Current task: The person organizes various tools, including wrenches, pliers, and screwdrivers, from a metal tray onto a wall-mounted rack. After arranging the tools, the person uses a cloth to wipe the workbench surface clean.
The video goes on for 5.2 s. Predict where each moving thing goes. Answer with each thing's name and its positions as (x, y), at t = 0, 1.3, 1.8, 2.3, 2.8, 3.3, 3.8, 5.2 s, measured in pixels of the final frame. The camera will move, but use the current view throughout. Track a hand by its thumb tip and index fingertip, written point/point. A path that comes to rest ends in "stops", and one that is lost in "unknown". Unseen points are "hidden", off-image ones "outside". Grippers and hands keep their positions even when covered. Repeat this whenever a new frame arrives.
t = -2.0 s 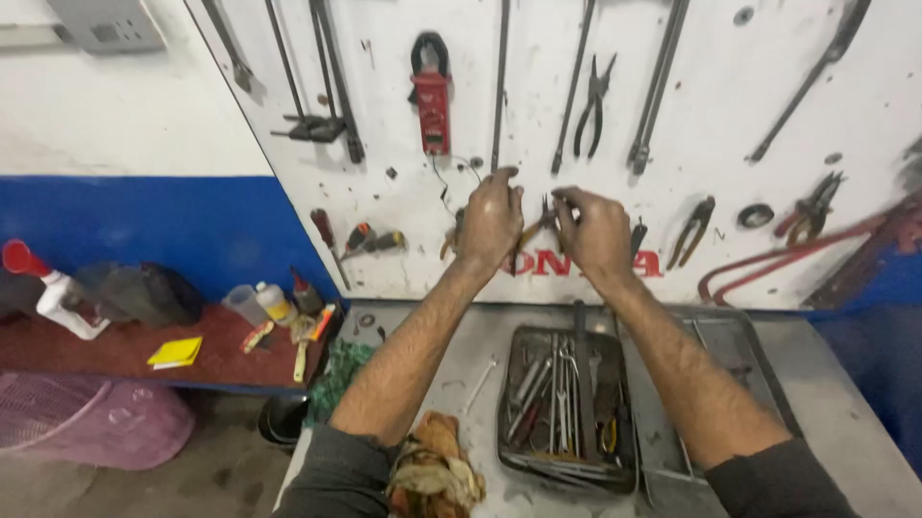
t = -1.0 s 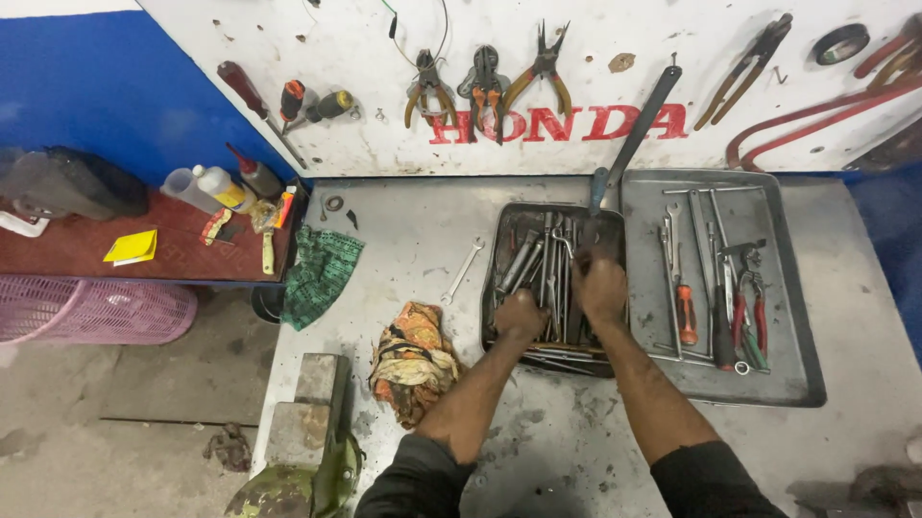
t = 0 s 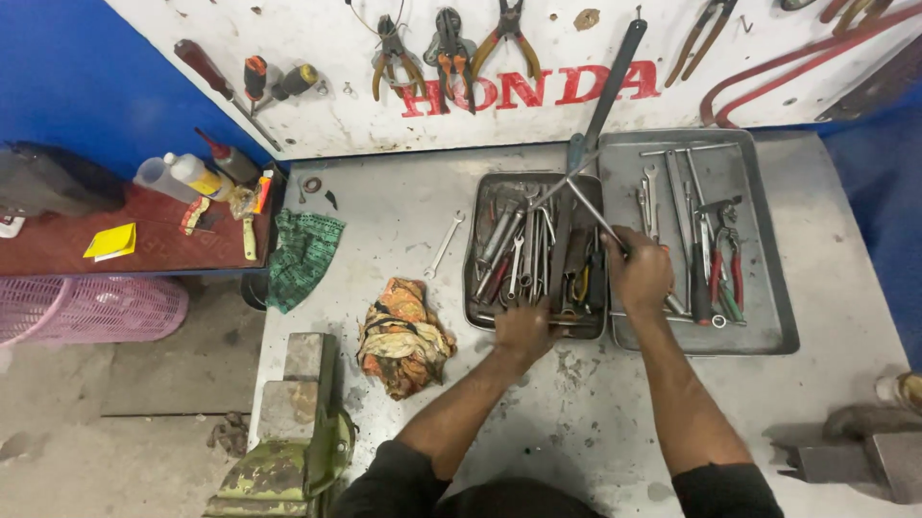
steel T-handle socket wrench: (598, 216) (522, 230) outside outside outside stops
steel T-handle socket wrench: hidden (481, 286) (426, 197) (374, 204) (408, 108) outside outside outside
steel T-handle socket wrench: hidden (462, 291) (422, 214) (335, 209) (372, 115) (436, 77) (488, 88) (624, 29)
yellow-handled T wrench: (555, 321) (466, 285) (390, 201) (326, 167) (349, 61) (411, 2) (476, 31) outside
left hand: (568, 340)/(550, 312) (490, 242)/(497, 265) (423, 188)/(431, 175) (348, 157)/(351, 155) (360, 38)/(376, 48) outside (504, 18)/(513, 43) outside
right hand: (602, 236)/(610, 231) (526, 266)/(523, 262) outside outside (404, 92)/(388, 85) outside outside outside

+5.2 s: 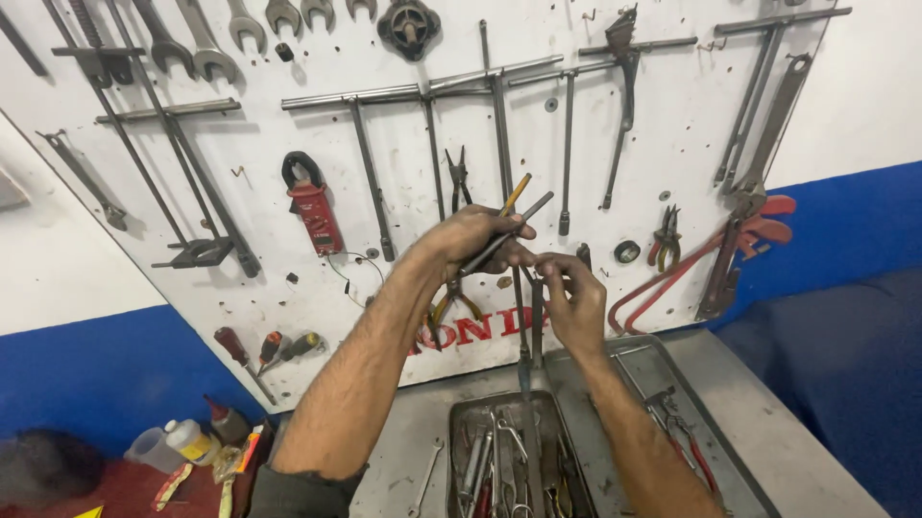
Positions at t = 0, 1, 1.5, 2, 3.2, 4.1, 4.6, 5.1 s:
steel T-handle socket wrench: (520, 295) (606, 136) (579, 140) (551, 152) stops
yellow-handled T wrench: (504, 252) (475, 268) (473, 273) (567, 267) (647, 109) (627, 138) stops
blue-handled metal file: (530, 432) (530, 432) (530, 432) (530, 432) (530, 432) (530, 432) (527, 408) (531, 441)
left hand: (523, 220)/(530, 235) (488, 237)/(499, 246) (492, 248)/(500, 260) (587, 220)/(594, 239) (580, 204)/(579, 212) (493, 445)/(491, 448) (504, 513)/(505, 515) (482, 451)/(473, 457)
right hand: (549, 263)/(542, 265) (598, 118)/(605, 115) (571, 133)/(577, 130) (573, 307)/(571, 298) (660, 140)/(660, 129) (548, 428)/(549, 424) (514, 439)/(517, 426) (547, 427)/(551, 427)

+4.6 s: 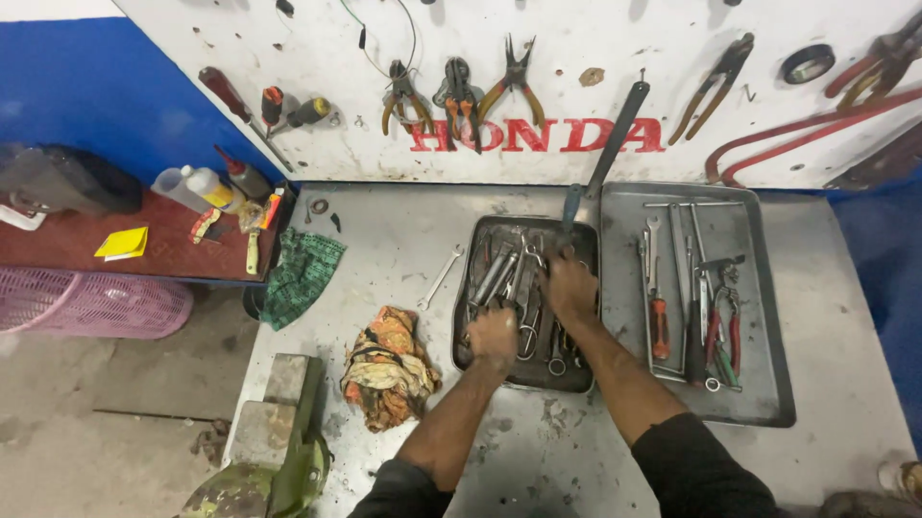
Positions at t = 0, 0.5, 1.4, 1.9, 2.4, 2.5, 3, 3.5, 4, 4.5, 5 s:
shiny combination wrench: hidden hidden hidden (529, 307) outside outside hidden hidden hidden hidden hidden
large combination wrench: hidden (477, 294) (498, 294) (499, 317) (327, 87) outside outside outside outside (453, 233) (554, 347)
blue-handled metal file: (563, 245) (555, 272) (520, 260) (518, 268) stops
left hand: (508, 332)/(507, 333) (498, 287)/(488, 288) (502, 260)/(515, 282) (519, 307)/(524, 290) (309, 55)/(362, 39) outside unknown
right hand: (539, 273)/(546, 260) (578, 263)/(582, 264) (522, 324)/(513, 309) (532, 356)/(539, 336) (465, 75)/(478, 39) outside unknown

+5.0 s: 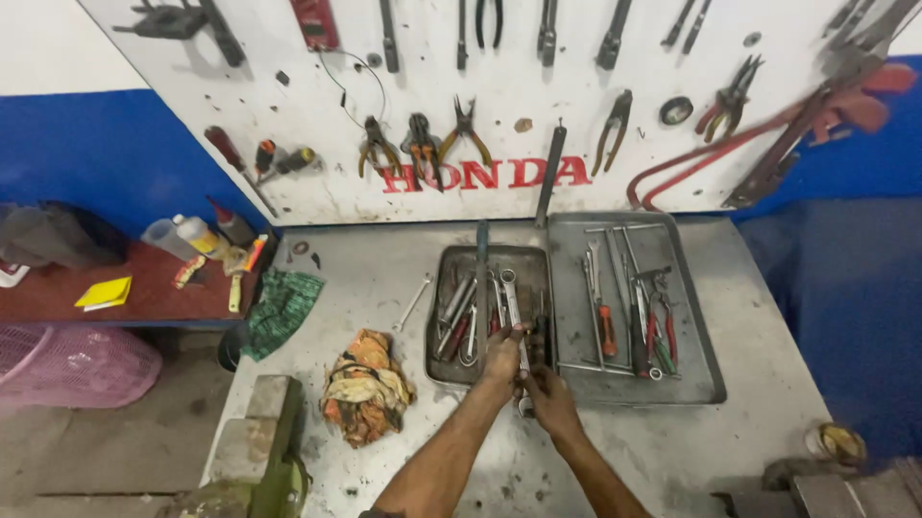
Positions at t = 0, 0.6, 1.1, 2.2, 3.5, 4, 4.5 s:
large combination wrench: (517, 338) (542, 355) (579, 312) (568, 288) (684, 135) (746, 90) (724, 96)
slim steel T-handle wrench: (594, 368) (596, 361) (627, 293) (589, 261) (742, 77) (825, 12) outside
slim steel T-handle wrench: (634, 262) (634, 262) (634, 262) (654, 236) outside outside outside
left hand: (518, 325)/(531, 325) (556, 338)/(553, 343) (607, 306)/(593, 313) (590, 288)/(591, 311) (716, 132)/(717, 145) (784, 83)/(780, 104) (764, 88)/(762, 94)
right hand: (523, 371)/(519, 379) (591, 375)/(595, 369) (655, 241)/(635, 249) (647, 219)/(649, 224) outside outside outside

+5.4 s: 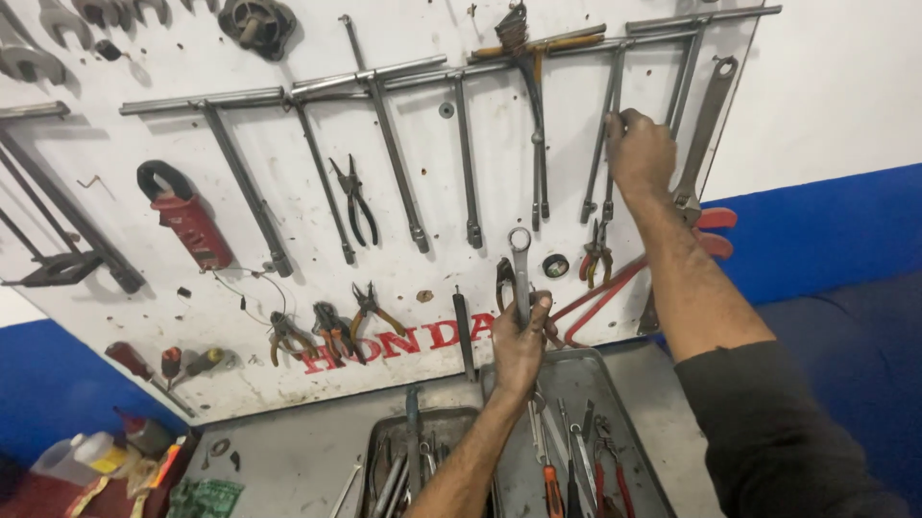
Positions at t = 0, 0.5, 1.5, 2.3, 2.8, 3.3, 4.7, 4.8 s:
large combination wrench: (523, 302) (533, 338) (505, 502) (497, 403) (491, 330) outside (521, 377) (521, 422)
slim steel T-handle wrench: (614, 137) (603, 197) stops
double-ended ring spanner: hidden hidden (584, 478) (567, 393) (538, 265) outside hidden hidden
left hand: (547, 298)/(551, 300) (531, 324)/(551, 324) (519, 515)/(520, 512) unknown
right hand: (613, 117)/(617, 124) (547, 394)/(535, 402) (575, 471)/(586, 464) (574, 379)/(561, 374) (556, 302)/(533, 300) outside (605, 396)/(609, 395) (601, 444)/(617, 444)

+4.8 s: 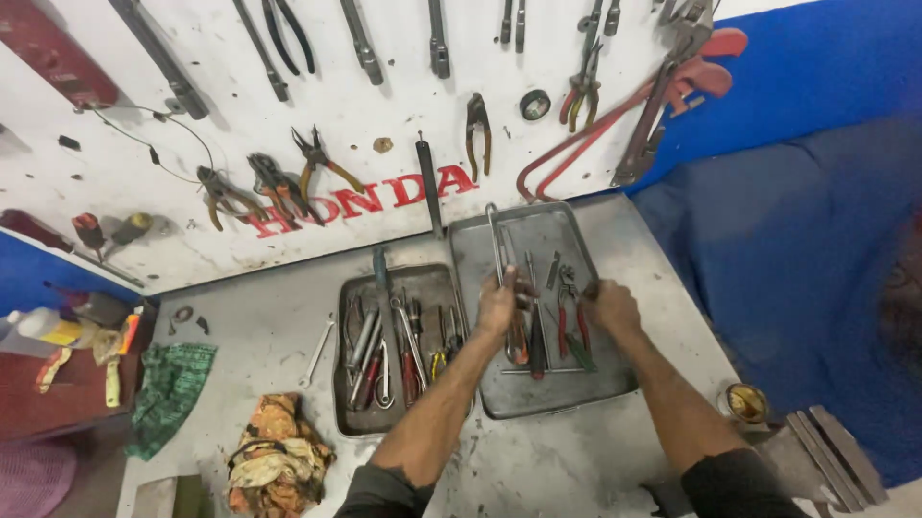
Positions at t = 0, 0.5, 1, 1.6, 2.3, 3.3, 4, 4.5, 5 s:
large combination wrench: (503, 278) (468, 365) (411, 388) (352, 402) (366, 397) (387, 401) (388, 402) (411, 395) (440, 362)
red-handled pliers: (571, 305) (557, 286) (425, 148) (409, 145) (418, 156) stops
long flat metal bar: (516, 267) (516, 267) (516, 267) (516, 267) (510, 259) (537, 144) (519, 159) stops
thin steel T-handle wrench: (539, 317) (539, 317) (539, 317) (539, 317) (539, 317) (539, 317) (539, 317) (522, 289) (570, 162)
left hand: (513, 265)/(524, 273) (474, 344)/(490, 351) (416, 367)/(433, 375) (359, 378)/(377, 383) (372, 377)/(391, 388) (393, 378)/(411, 387) (395, 378)/(412, 388) (418, 375)/(430, 380) (453, 361)/(466, 371)
right hand: (578, 293)/(592, 293) (542, 285)/(561, 298) (417, 176)/(438, 148) (397, 166)/(417, 137) (499, 277)/(511, 275) (529, 156)/(535, 161) (526, 281)/(549, 282) (532, 298)/(514, 300) (558, 236)/(569, 192)

